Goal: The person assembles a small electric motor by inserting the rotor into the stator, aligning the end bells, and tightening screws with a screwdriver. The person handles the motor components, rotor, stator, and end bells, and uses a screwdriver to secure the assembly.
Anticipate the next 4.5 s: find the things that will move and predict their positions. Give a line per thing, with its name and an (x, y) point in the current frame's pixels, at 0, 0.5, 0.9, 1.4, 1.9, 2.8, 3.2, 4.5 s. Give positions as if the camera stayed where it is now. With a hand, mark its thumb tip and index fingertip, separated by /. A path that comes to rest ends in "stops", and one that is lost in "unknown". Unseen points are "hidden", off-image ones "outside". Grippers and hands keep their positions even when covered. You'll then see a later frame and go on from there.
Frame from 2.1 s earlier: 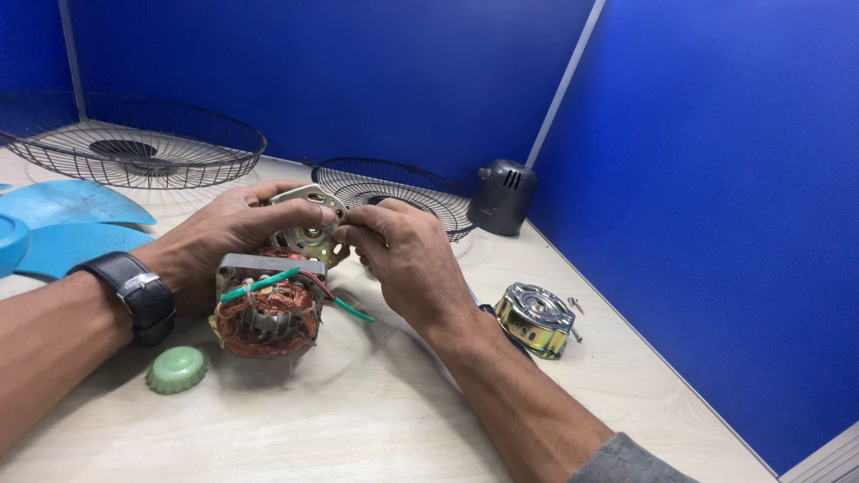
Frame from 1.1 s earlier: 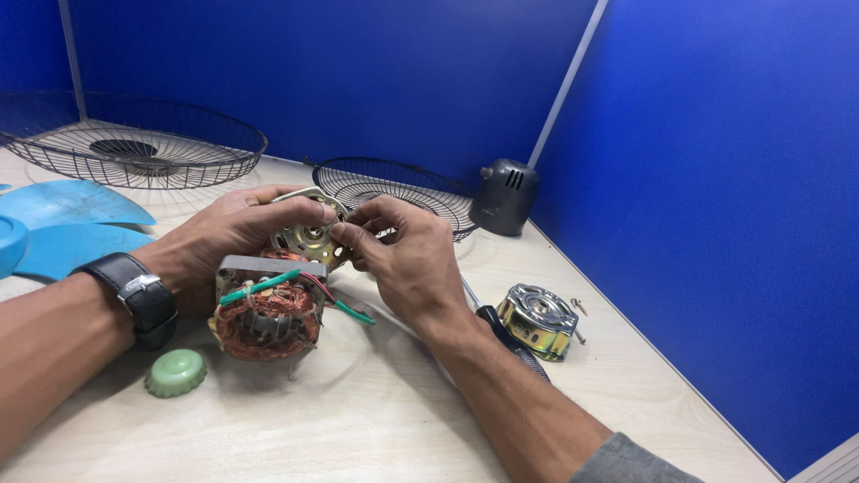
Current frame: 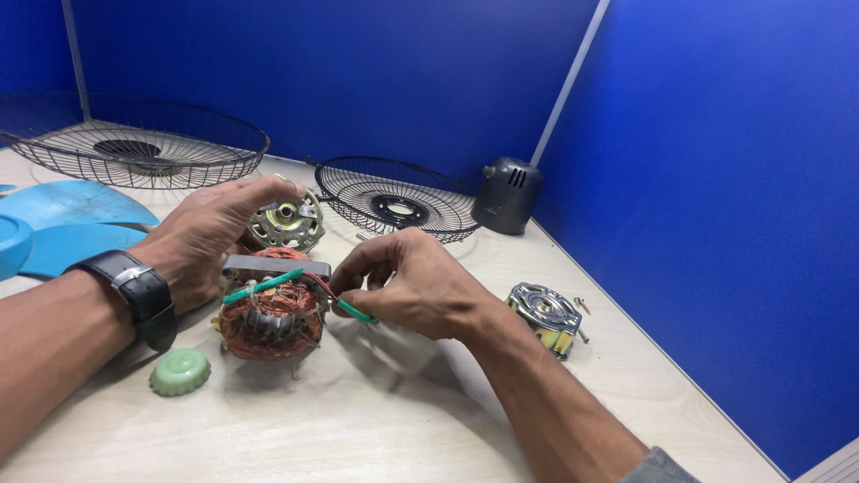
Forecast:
brass end bell with metal bracket: (286, 221) (306, 224) (328, 219) (334, 226) stops
left hand: (292, 191)/(291, 201) (318, 203)/(305, 210) (330, 193)/(337, 210) (340, 200)/(349, 207) (343, 206)/(353, 209) (337, 202)/(348, 204) (338, 201)/(347, 205) (342, 204)/(346, 213)
right hand: (345, 307)/(332, 295) (352, 253)/(345, 252) (370, 228)/(365, 220) (367, 228)/(357, 221) (375, 231)/(364, 227) (359, 223)/(358, 223) (351, 223)/(358, 221) (355, 219)/(366, 228)

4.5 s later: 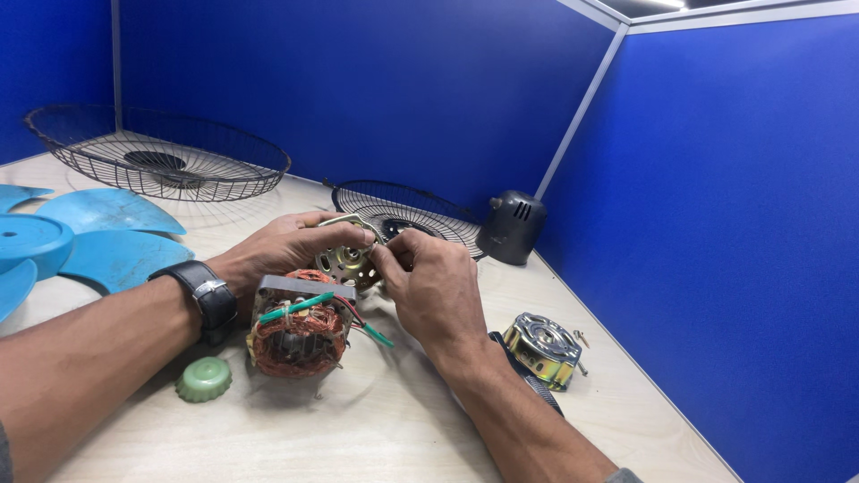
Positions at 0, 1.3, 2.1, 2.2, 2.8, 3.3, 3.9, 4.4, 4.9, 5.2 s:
brass end bell with metal bracket: (349, 254) (357, 258) (363, 252) (358, 250) (351, 243) (350, 243) (347, 242) (347, 239) (349, 231) (350, 242)
black-handled screwdriver: (505, 349) hidden (507, 339) (504, 317) (450, 324) (443, 325) (438, 327) (438, 319) (441, 318) (443, 330)
left hand: (363, 234)/(363, 240) (375, 249)/(367, 240) (387, 249)/(369, 222) (385, 247)/(368, 220) (375, 245)/(356, 214) (378, 256)/(358, 213) (375, 254)/(360, 210) (376, 250)/(351, 202) (371, 248)/(357, 194) (372, 266)/(364, 213)
right hand: (374, 249)/(383, 257) (386, 244)/(393, 280) (502, 350)/(521, 335) (497, 337)/(510, 324) (441, 343)/(459, 320) (446, 341)/(451, 333) (429, 353)/(458, 337) (452, 338)/(458, 349) (448, 336)/(452, 344) (438, 348)/(459, 336)

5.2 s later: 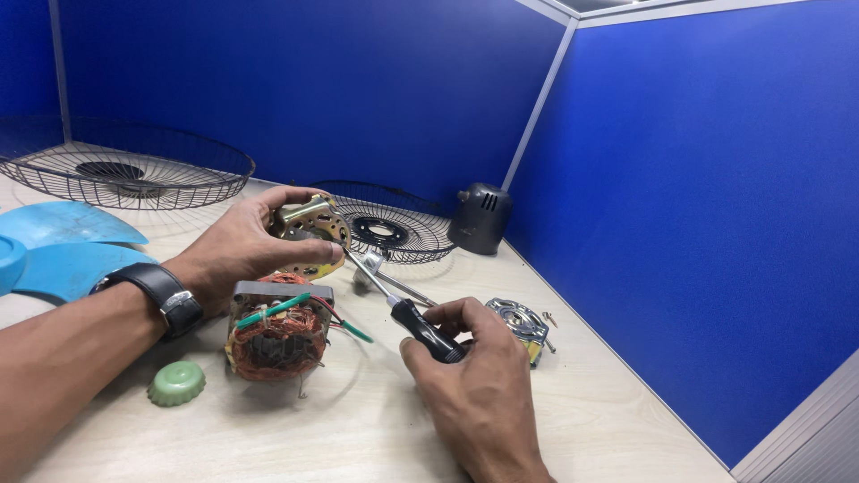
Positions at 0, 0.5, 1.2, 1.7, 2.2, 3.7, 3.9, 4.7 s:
left hand: (333, 257)/(324, 206) (333, 251)/(317, 192) (333, 249)/(320, 194) (326, 255)/(319, 192) (336, 245)/(319, 187) stops
right hand: (402, 333)/(425, 319) (403, 324)/(425, 320) (425, 315)/(418, 357) (414, 321)/(420, 328) (408, 328)/(419, 336) (414, 317)/(421, 330) (391, 321)/(419, 323) (402, 331)/(419, 312)

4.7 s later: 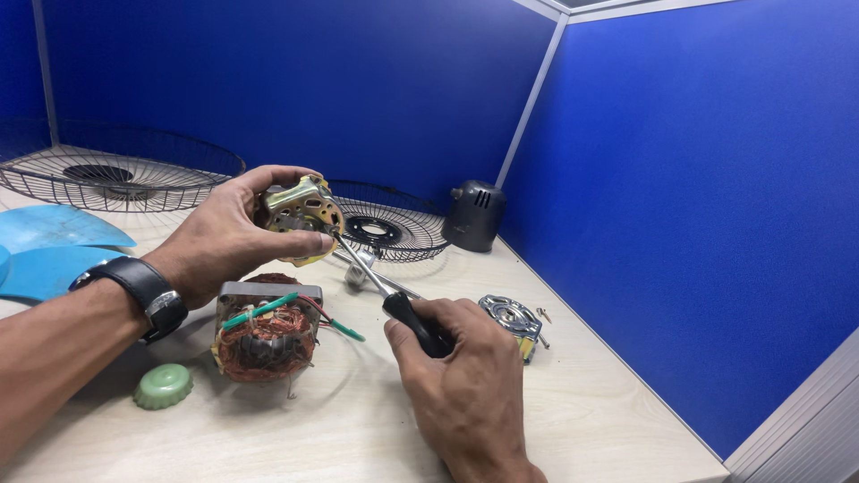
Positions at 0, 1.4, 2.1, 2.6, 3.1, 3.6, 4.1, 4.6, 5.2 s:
brass end bell with metal bracket: (301, 220) (300, 227) (304, 233) (255, 214) (271, 218) (284, 226) (315, 216) (331, 204) (313, 207)
black-handled screwdriver: (400, 307) (399, 311) (393, 315) (393, 327) (380, 326) (385, 332) stops
left hand: (322, 246)/(314, 183) (288, 194)/(312, 186) (285, 204)/(303, 193) (223, 178)/(252, 177) (263, 195)/(263, 177) (259, 210)/(282, 184) (306, 247)/(314, 162) (320, 260)/(332, 174) (306, 221)/(308, 176)
right hand: (393, 328)/(411, 310) (387, 336)/(413, 317) (404, 303)/(403, 334) (398, 325)/(406, 339) (380, 333)/(403, 336) (330, 243)/(343, 240) (374, 217)/(350, 232) (381, 218)/(346, 235) (367, 211)/(347, 226)

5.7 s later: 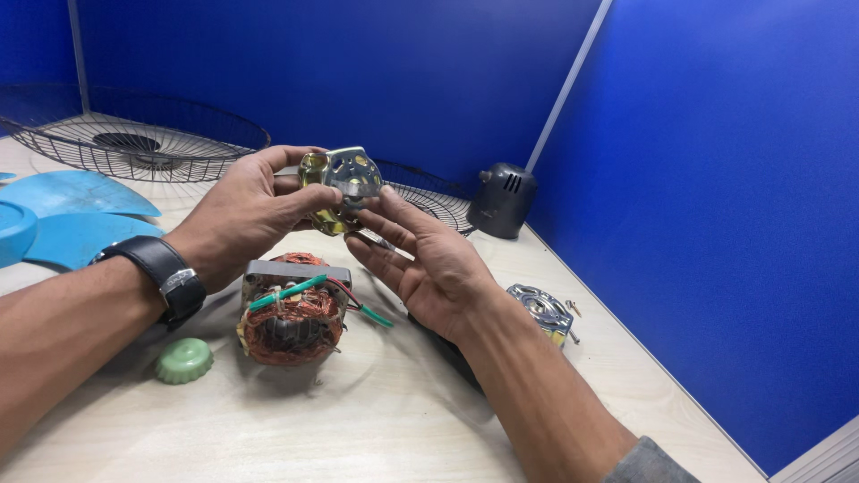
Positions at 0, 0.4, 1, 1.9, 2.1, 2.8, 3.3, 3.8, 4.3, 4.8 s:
brass end bell with metal bracket: (341, 189) (337, 195) (287, 181) (292, 166) (297, 165) (316, 185) (315, 184) (335, 174) (372, 177) (511, 255)
stator with copper windings: (294, 311) (294, 311) (299, 310) (314, 267) (291, 268) (294, 275) stops
brass end bell with silver top: (542, 313) (542, 313) (542, 313) (542, 313) (542, 313) (535, 331) (492, 259) (458, 275) (472, 288) (472, 288)
left hand: (335, 193)/(327, 162) (329, 191)/(324, 167) (277, 164)/(288, 157) (283, 146)/(289, 137) (290, 149)/(292, 134) (316, 178)/(307, 152) (312, 170)/(311, 151) (332, 176)/(316, 131) (373, 177)/(355, 130) (531, 260)/(504, 213)
right hand: (388, 189)/(362, 207) (381, 192)/(374, 190) (299, 370)/(278, 253) (280, 268)/(322, 226) (254, 283)/(304, 233) (502, 324)/(519, 288) (464, 250)/(502, 230) (436, 264)/(471, 247) (483, 282)/(477, 272) (607, 316)/(598, 304)

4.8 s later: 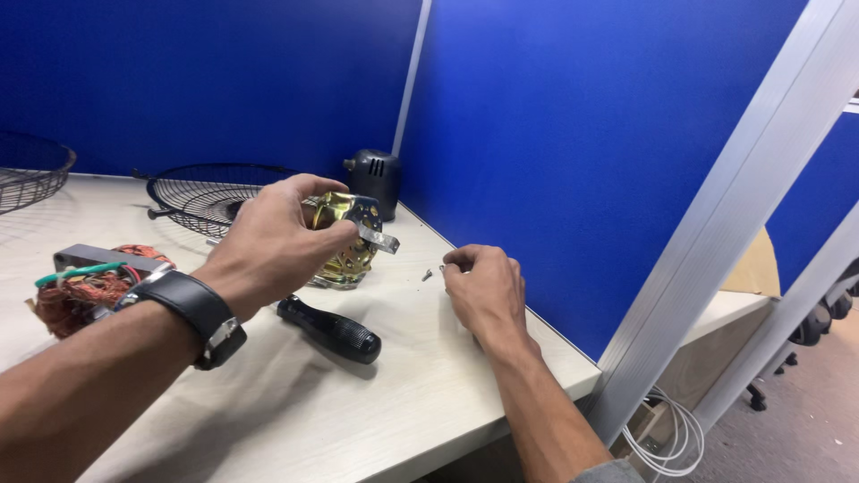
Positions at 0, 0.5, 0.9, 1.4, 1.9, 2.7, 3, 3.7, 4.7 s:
brass end bell with metal bracket: (344, 228) (373, 252) (355, 255) (301, 232) (268, 227) (299, 236) (332, 244) (267, 199) outside
small silver screw: (436, 299) (436, 299) (436, 299) (402, 302) (370, 300) (334, 296) stops
left hand: (357, 229)/(334, 189) (384, 246)/(362, 217) (364, 251)/(340, 217) (306, 226)/(286, 198) (264, 221)/(252, 192) (302, 230)/(294, 198) (334, 242)/(322, 210) (272, 189)/(255, 158) outside
right hand: (455, 270)/(449, 261) (465, 296)/(470, 288) (440, 289)/(442, 287) (410, 313)/(401, 303) (380, 289)/(382, 275) (411, 277)/(402, 264) (394, 251)/(386, 239) (331, 167)/(334, 156) outside

